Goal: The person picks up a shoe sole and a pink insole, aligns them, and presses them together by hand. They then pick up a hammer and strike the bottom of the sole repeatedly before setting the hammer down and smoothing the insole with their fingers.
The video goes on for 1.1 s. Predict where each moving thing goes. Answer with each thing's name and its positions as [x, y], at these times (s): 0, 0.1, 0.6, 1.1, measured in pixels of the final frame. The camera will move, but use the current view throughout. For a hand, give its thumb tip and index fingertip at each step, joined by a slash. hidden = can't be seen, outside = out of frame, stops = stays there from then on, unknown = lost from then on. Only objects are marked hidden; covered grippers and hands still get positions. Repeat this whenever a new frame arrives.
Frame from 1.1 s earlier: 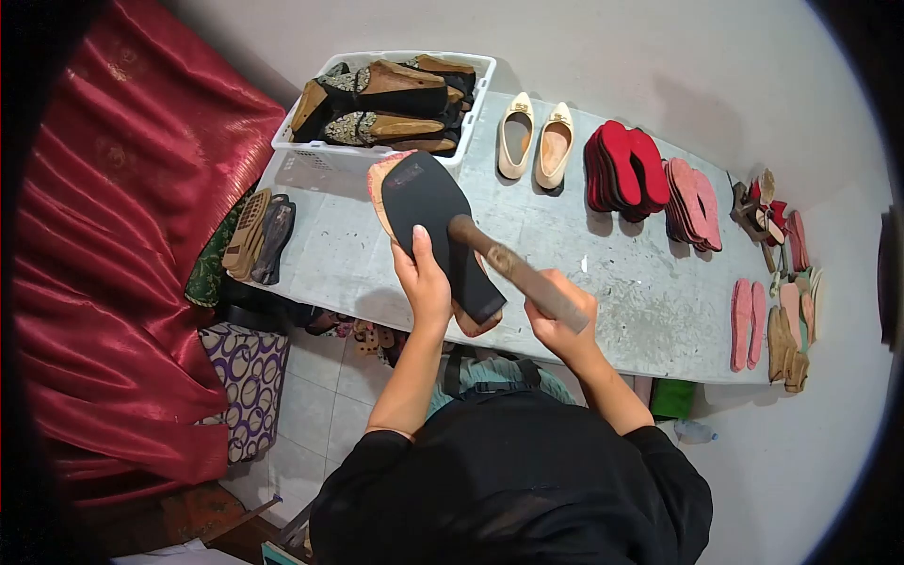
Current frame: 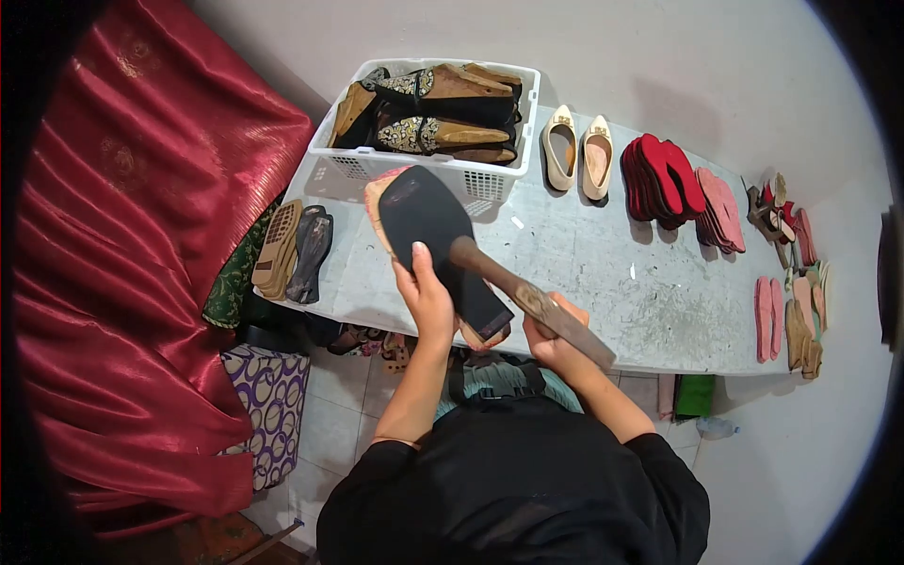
black shoe sole with pink insole: [438, 251] [441, 254] [447, 265] [411, 258]
hammer with wooden handle: [537, 305] [523, 290] [507, 259] [563, 281]
left hand: [414, 246]/[415, 229] [417, 246]/[418, 230] [423, 251]/[428, 237] [384, 247]/[385, 233]
right hand: [527, 320]/[531, 306] [523, 309]/[527, 294] [504, 286]/[508, 272] [559, 288]/[571, 284]

